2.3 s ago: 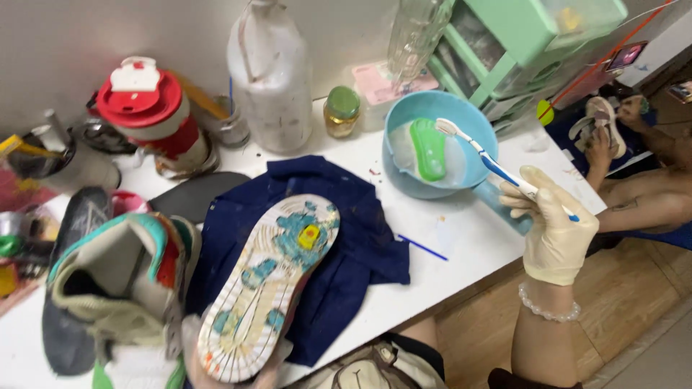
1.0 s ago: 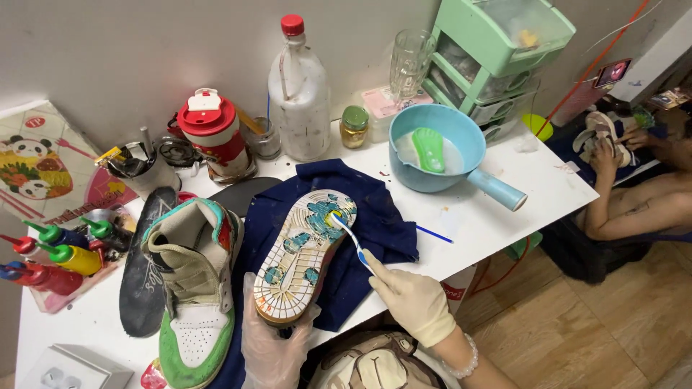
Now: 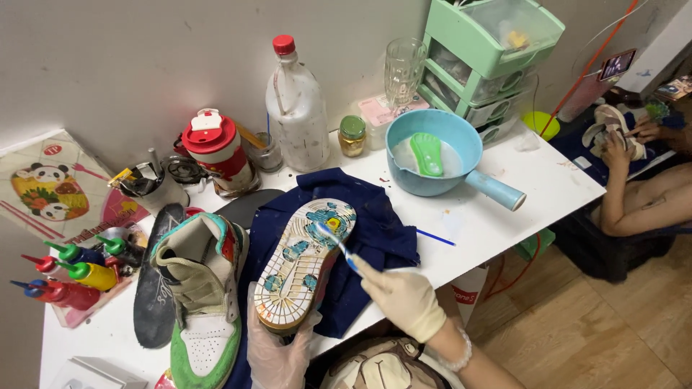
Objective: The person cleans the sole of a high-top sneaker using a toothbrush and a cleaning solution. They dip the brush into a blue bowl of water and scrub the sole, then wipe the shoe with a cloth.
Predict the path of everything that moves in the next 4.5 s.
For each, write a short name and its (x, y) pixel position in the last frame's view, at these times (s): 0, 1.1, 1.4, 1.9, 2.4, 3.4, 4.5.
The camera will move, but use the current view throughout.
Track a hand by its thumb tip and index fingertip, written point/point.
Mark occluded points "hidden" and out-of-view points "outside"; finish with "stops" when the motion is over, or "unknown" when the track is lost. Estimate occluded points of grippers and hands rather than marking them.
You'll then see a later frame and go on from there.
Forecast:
blue and white toothbrush: (353, 264) (348, 253) (360, 268) (348, 253) (359, 264) (347, 250) (370, 263)
right hand: (364, 283)/(354, 259) (359, 268)/(347, 245) (375, 291)/(362, 266) (363, 269)/(350, 248) (374, 283)/(361, 261) (360, 266)/(347, 246) (386, 280)/(373, 260)

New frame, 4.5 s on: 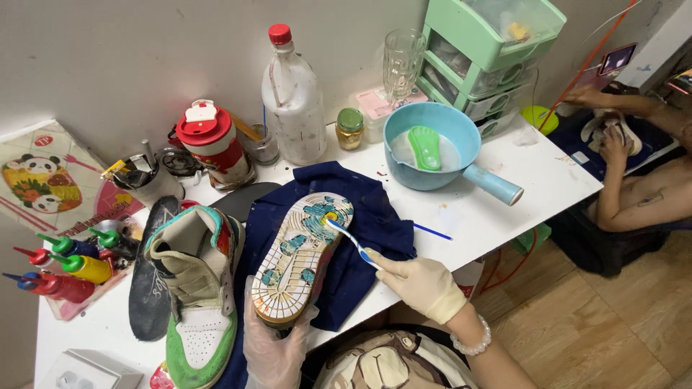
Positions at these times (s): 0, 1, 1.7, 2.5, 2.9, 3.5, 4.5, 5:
blue and white toothbrush: (367, 257) (357, 246) (376, 246) (364, 255) (346, 246) (341, 250) (337, 264) (348, 269)
right hand: (382, 274)/(369, 254) (371, 261)/(358, 241) (388, 262)/(376, 243) (378, 273)/(365, 251) (357, 265)/(345, 240) (353, 271)/(341, 245) (354, 283)/(336, 260) (367, 287)/(351, 266)

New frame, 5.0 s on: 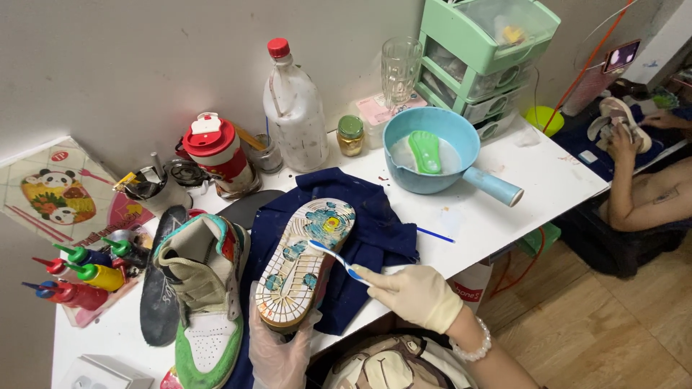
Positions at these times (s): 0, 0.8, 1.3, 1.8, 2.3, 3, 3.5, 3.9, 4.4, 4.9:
blue and white toothbrush: (354, 272) (349, 264) (364, 275) (346, 264) (361, 295) (358, 277) (351, 275) (349, 270) (358, 278) (339, 282)
right hand: (373, 290)/(357, 269) (365, 280)/(352, 261) (382, 294)/(368, 273) (359, 287)/(347, 265) (356, 311)/(351, 284) (352, 294)/(340, 275) (349, 284)/(337, 274) (348, 277)/(336, 271) (361, 282)/(352, 278) (339, 294)/(326, 288)

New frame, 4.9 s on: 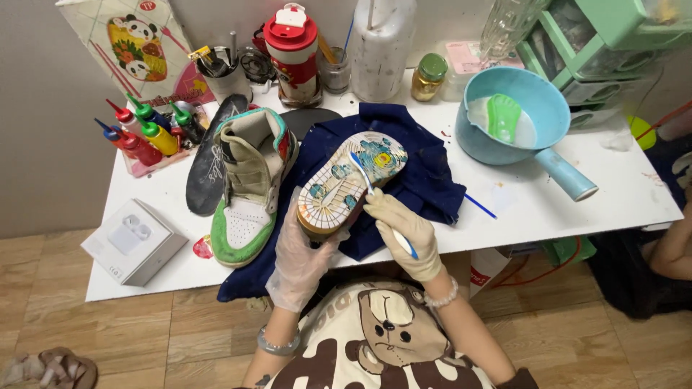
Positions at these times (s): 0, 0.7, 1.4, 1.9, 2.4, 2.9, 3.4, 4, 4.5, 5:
blue and white toothbrush: (382, 209) (389, 228) (389, 199) (393, 196) (407, 198) (416, 197) (407, 190) (415, 181) (414, 182) (409, 180)
right hand: (377, 219)/(368, 210) (389, 245)/(375, 238) (385, 214)/(371, 205) (392, 205)/(378, 199) (407, 208)/(389, 204) (416, 205)/(400, 202) (407, 197)/(389, 193) (410, 185)/(396, 184) (409, 187)/(398, 182) (405, 182)/(392, 180)

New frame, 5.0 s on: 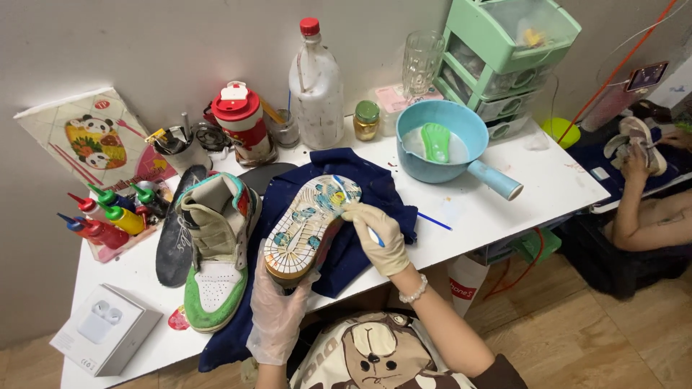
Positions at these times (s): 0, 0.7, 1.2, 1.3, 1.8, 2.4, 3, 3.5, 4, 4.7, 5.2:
blue and white toothbrush: (358, 212) (356, 218) (375, 220) (376, 223) (355, 212) (358, 233) (356, 235) (359, 240) (372, 248) (369, 250) (368, 253)
right hand: (355, 215)/(343, 215) (356, 223)/(342, 223) (375, 221)/(363, 223) (376, 222)/(363, 224) (355, 215)/(341, 214) (361, 239)/(345, 234) (357, 242)/(342, 237) (359, 247)/(346, 242) (375, 254)/(359, 255) (377, 258)/(357, 259) (375, 261)/(357, 263)

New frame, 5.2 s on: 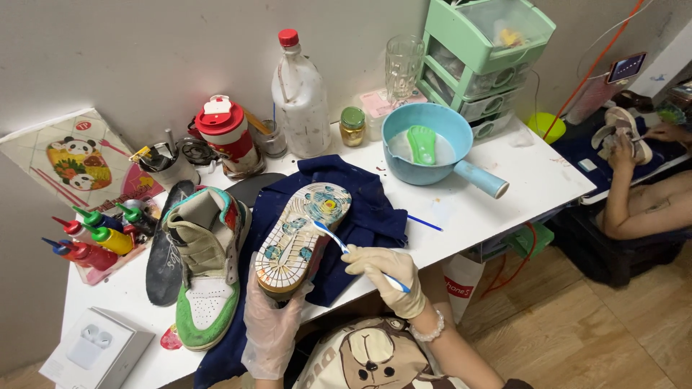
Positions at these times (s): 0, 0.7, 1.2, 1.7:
blue and white toothbrush: (359, 258) (353, 261) (355, 260) (345, 250)
right hand: (366, 266)/(349, 270) (358, 268)/(342, 271) (359, 266)/(344, 271) (349, 259)/(335, 260)

